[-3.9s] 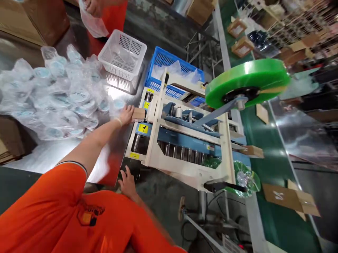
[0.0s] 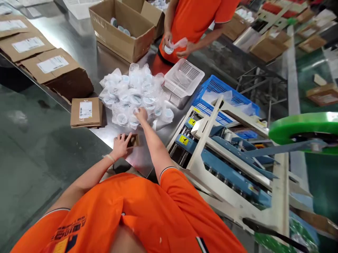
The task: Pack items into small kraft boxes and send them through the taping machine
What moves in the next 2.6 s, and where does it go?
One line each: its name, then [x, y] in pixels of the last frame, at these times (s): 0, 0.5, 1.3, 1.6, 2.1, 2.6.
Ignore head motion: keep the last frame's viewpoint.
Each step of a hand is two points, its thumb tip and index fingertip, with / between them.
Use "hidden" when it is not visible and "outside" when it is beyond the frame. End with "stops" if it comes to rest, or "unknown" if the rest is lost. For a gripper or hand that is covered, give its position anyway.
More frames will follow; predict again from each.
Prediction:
small kraft box: [132, 141] [138, 141] [140, 142] [139, 142] [137, 141] [150, 136]
round item in white bag: [138, 116] [144, 130] [142, 144] [141, 142] [139, 140] hidden
left hand: [126, 147]/[130, 133] [140, 150]/[137, 132] [140, 149]/[141, 145] [138, 147]/[140, 144] [138, 140]/[137, 137] [150, 142]/[148, 129]
right hand: [135, 112]/[137, 110] [144, 136]/[141, 134] [151, 140]/[149, 136] [141, 146]/[139, 145] [145, 144]/[144, 135] [147, 154]/[153, 145]

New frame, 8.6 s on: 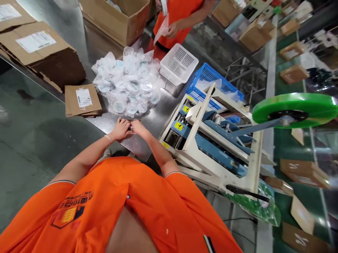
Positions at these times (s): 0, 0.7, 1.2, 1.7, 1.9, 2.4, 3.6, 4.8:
small kraft box: [128, 127] [134, 126] [133, 128] [129, 126] [130, 126] [154, 118] hidden [280, 182]
small kraft box: [82, 98] [82, 98] [82, 98] [82, 98] [82, 98] [82, 98] [82, 98] [139, 134]
left hand: [133, 131]/[131, 127] [134, 131]/[134, 124] [134, 132]/[133, 127] [130, 125]/[127, 120] [127, 122]/[128, 118] [145, 126]/[142, 115] [78, 110]/[74, 111] [152, 124]/[152, 124]
right hand: [129, 127]/[128, 127] [141, 126]/[141, 125] [134, 128]/[134, 128] [135, 128]/[133, 124] [135, 127]/[132, 119] [142, 140]/[145, 131] [106, 110]/[105, 111] [135, 134]/[134, 135]

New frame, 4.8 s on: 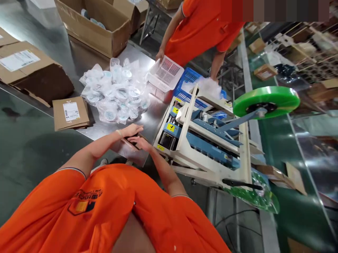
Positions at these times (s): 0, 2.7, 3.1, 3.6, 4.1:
small kraft box: [132, 141] [137, 137] [136, 136] [136, 134] [142, 130]
left hand: [144, 129]/[144, 129] [134, 142]/[134, 137] [135, 143]/[136, 135] [127, 138]/[127, 131] [133, 138]/[129, 128]
right hand: [128, 141]/[127, 142] [128, 135]/[128, 137] [140, 137]/[138, 136] [138, 142]/[136, 144] [138, 140]/[135, 134]

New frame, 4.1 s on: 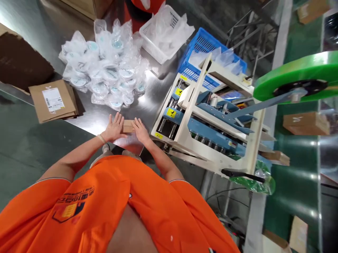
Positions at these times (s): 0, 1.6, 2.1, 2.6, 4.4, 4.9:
small kraft box: [127, 126] hidden [277, 158] stops
small kraft box: [53, 100] [55, 101] [97, 120] [118, 124] [114, 119] [120, 123]
round item in white bag: hidden hidden hidden hidden [131, 79] [124, 103]
left hand: [128, 128]/[124, 116] [56, 116]/[55, 115] [92, 119]/[94, 114] [124, 116]/[117, 120] [112, 127]/[111, 113] [121, 128]/[118, 112]
right hand: [134, 129]/[130, 122] [77, 107]/[78, 107] unknown

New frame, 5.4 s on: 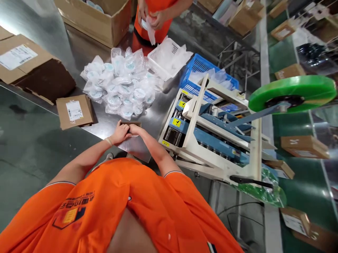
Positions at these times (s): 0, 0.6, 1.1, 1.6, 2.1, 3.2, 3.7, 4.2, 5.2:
small kraft box: [131, 128] [131, 129] [130, 128] [142, 125] hidden hidden [282, 170] stops
small kraft box: [74, 111] [74, 111] [74, 111] [74, 111] [74, 111] [96, 113] [125, 129] [136, 130] [130, 126]
round item in white bag: [135, 122] [133, 132] [131, 127] hidden hidden hidden hidden hidden hidden
left hand: [132, 135]/[129, 132] [130, 134]/[131, 129] [129, 130]/[129, 124] [136, 134]/[134, 120] unknown
right hand: [126, 126]/[127, 130] [133, 132]/[131, 131] [135, 131]/[135, 122] [141, 134]/[147, 126] [146, 139]/[150, 135] [107, 110]/[107, 113] [135, 132]/[133, 126] unknown

